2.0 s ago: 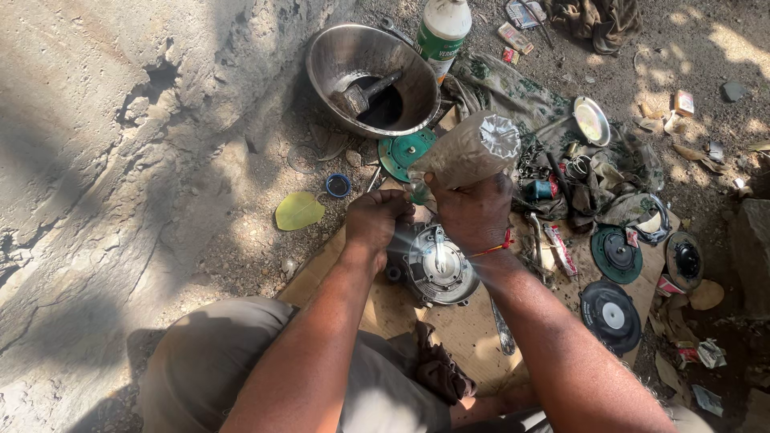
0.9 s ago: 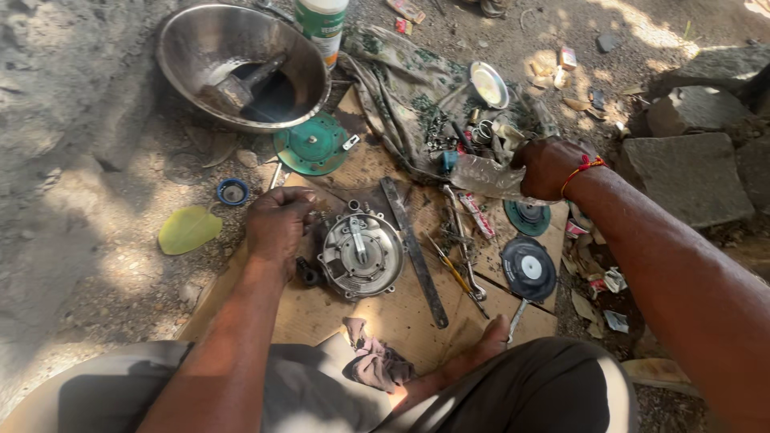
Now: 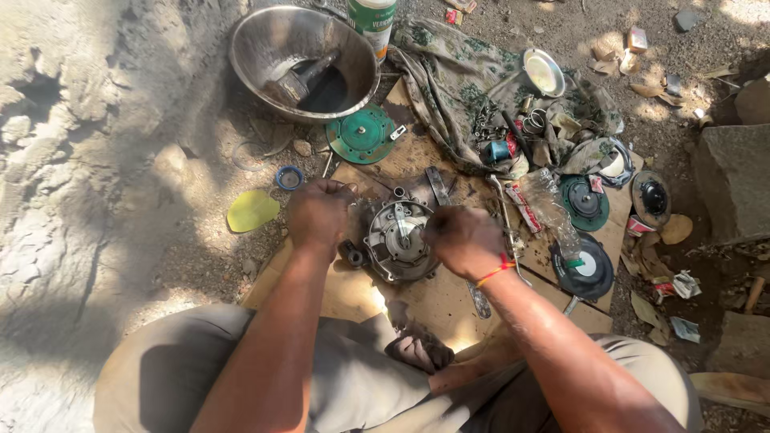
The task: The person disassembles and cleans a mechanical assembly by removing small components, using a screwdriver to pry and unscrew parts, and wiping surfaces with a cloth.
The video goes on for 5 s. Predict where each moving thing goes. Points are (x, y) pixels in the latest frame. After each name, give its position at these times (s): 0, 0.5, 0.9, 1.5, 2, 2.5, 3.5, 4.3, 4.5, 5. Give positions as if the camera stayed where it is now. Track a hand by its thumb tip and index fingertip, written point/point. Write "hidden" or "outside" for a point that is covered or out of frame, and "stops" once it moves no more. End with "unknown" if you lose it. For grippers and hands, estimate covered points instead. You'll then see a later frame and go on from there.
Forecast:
small flat metal lever: (402, 224) (402, 219) (415, 207) (439, 184) (425, 170) (425, 171) (417, 171) (414, 168) stops
left hand: (353, 190)/(347, 195) (356, 190)/(358, 192) (365, 199)/(368, 194) (394, 189)/(389, 176) (405, 174)/(396, 160) (403, 174)/(393, 162) (406, 174)/(394, 160) (402, 173)/(388, 152) (402, 177)/(390, 160) (415, 182)/(413, 153)
right hand: (419, 234)/(432, 232) (400, 239)/(417, 239) (417, 232)/(428, 228) (443, 224)/(436, 201) (448, 197)/(438, 187) (446, 199)/(439, 190) (431, 199)/(425, 191) (428, 200)/(425, 189) (428, 198)/(427, 186) (440, 187)/(441, 182)

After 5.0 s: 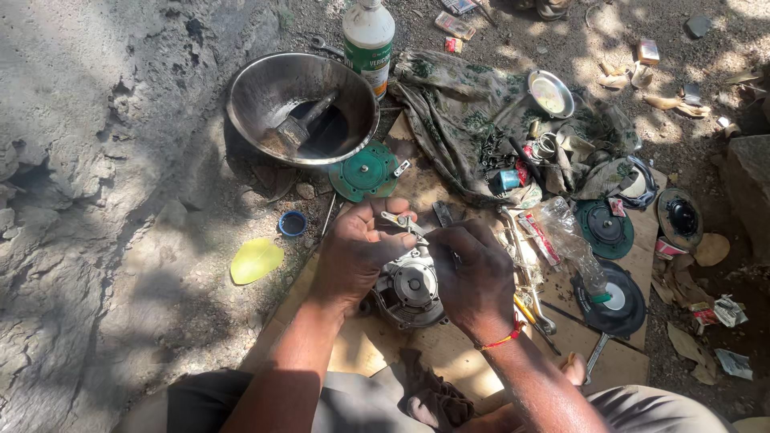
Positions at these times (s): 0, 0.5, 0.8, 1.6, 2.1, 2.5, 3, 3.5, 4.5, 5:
small flat metal lever: (403, 224) (401, 223) (409, 222) (410, 258) (406, 276) (399, 274) (406, 271) (413, 269) (383, 239) (425, 274)
brown cloth rag: (431, 395) (431, 395) (431, 395) (429, 386) (443, 243) (427, 264) (405, 296) (415, 373) stops
left hand: (407, 241)/(405, 206) (413, 245)/(401, 198) (410, 241)/(393, 182) (403, 247)/(406, 229) (413, 249)/(419, 241) (411, 254)/(418, 250) (404, 240)/(402, 238) (416, 259)/(418, 255) (379, 226)/(381, 220) (421, 271)/(414, 264)
right hand: (436, 242)/(436, 237) (426, 251)/(426, 235) (410, 266)/(415, 253) (418, 362)/(418, 357) (455, 254)/(453, 229) (447, 263)/(440, 248) (431, 313)/(422, 316) (447, 260)/(445, 260) (409, 397)/(405, 389) (445, 264)/(439, 265)

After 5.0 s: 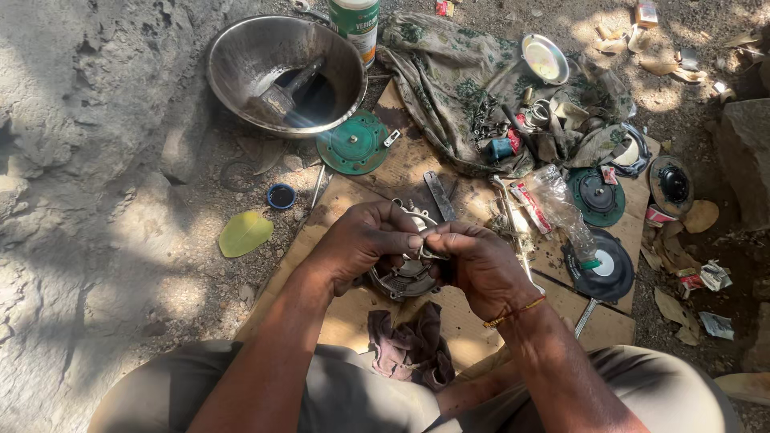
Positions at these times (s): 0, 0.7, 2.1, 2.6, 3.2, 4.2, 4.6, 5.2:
small flat metal lever: (421, 244) (420, 256) (365, 178) (371, 178) (373, 179) (373, 183) (380, 179) (333, 139)
left hand: (418, 240)/(410, 234) (414, 261)/(408, 248) (353, 179)/(344, 168) (357, 178)/(347, 166) (359, 180)/(348, 170) (361, 180)/(352, 166) (364, 183)/(356, 171) (324, 151)/(313, 134)
right hand: (441, 234)/(435, 236) (438, 241)/(431, 245) (398, 230)/(390, 219) (409, 228)/(405, 218) (421, 248)/(405, 219) (396, 230)/(395, 219) (400, 232)/(396, 218) (375, 220)/(381, 214)

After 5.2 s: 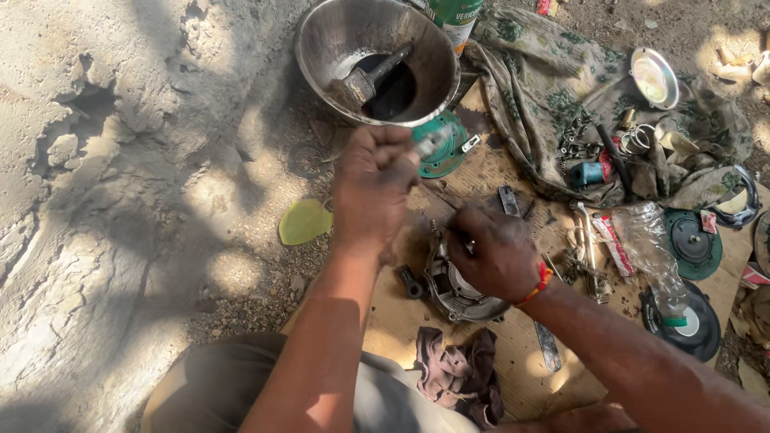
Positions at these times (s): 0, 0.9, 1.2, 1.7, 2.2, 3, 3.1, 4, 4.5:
small flat metal lever: (428, 144) (360, 121) (440, 180) (475, 199) (476, 200) (464, 199) (462, 199) (476, 198) (474, 202)
tiny metal pivot pin: hidden (371, 199) (479, 191) hidden hidden (473, 206) stops
left hand: (417, 156)/(407, 135) (338, 132)/(334, 113) (419, 182)/(418, 159) (452, 200)/(445, 179) (453, 203)/(446, 183) (446, 197)/(442, 186) (446, 198)/(442, 185) (464, 215)/(465, 195) (459, 219)/(465, 201)
right hand: (448, 234)/(455, 228) (370, 184)/(383, 172) (493, 197)/(512, 186) (491, 211)/(510, 210) (498, 202)/(518, 199) (483, 214)/(498, 212) (480, 214)/(497, 212) (492, 212)/(504, 211) (485, 215)/(501, 209)

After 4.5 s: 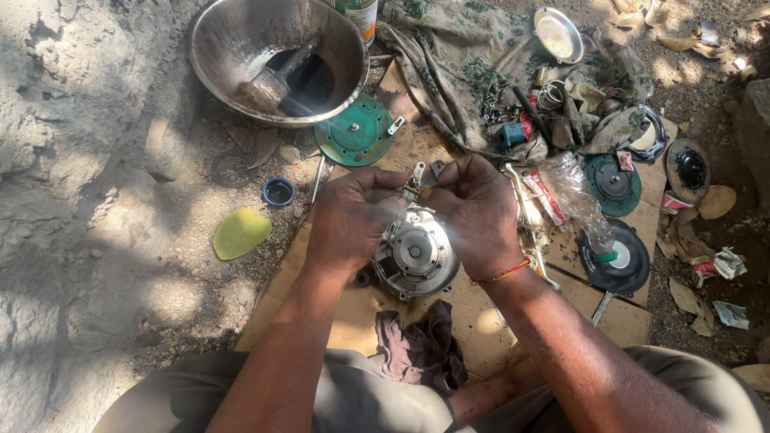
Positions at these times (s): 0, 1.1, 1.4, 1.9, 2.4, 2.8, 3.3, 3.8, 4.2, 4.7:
small flat metal lever: (413, 183) (420, 181) (416, 175) (400, 185) (398, 175) (403, 177) (409, 178) (407, 182) (407, 177) hidden
tiny metal pivot pin: (415, 189) hidden hidden hidden hidden hidden (395, 174) (396, 177) (396, 177) (382, 169)
left hand: (400, 203)/(404, 183) (406, 199)/(408, 184) (410, 186)/(409, 184) (391, 175)/(396, 166) (384, 173)/(390, 166) (378, 172)/(393, 162) (387, 179)/(380, 153) (387, 179)/(369, 153) (391, 180)/(378, 160) (401, 183)/(387, 164)
right hand: (426, 194)/(440, 184) (422, 196)/(432, 184) (417, 195)/(426, 191) (400, 213)/(422, 188) (406, 207)/(417, 189) (410, 208)/(415, 196) (419, 200)/(421, 198) (413, 202)/(416, 202) (416, 202)/(426, 203) (418, 204)/(420, 199)

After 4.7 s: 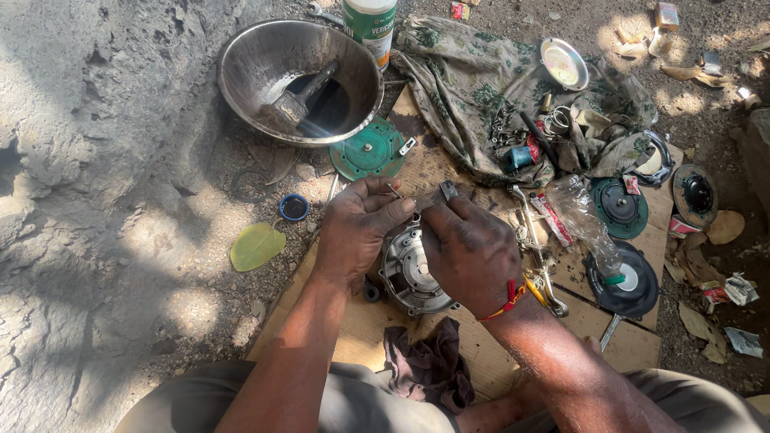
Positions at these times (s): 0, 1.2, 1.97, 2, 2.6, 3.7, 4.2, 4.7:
left hand: (411, 203)/(397, 185) (385, 201)/(378, 192) (393, 218)/(383, 207) (393, 218)/(383, 208) (397, 238)/(388, 222) (404, 239)/(391, 223) stops
right hand: (427, 224)/(429, 219) (423, 262)/(433, 265) (417, 257)/(427, 250) (419, 256)/(428, 250) (433, 248)/(437, 239) (419, 262)/(430, 261) (432, 249)/(438, 242) (430, 258)/(422, 236)

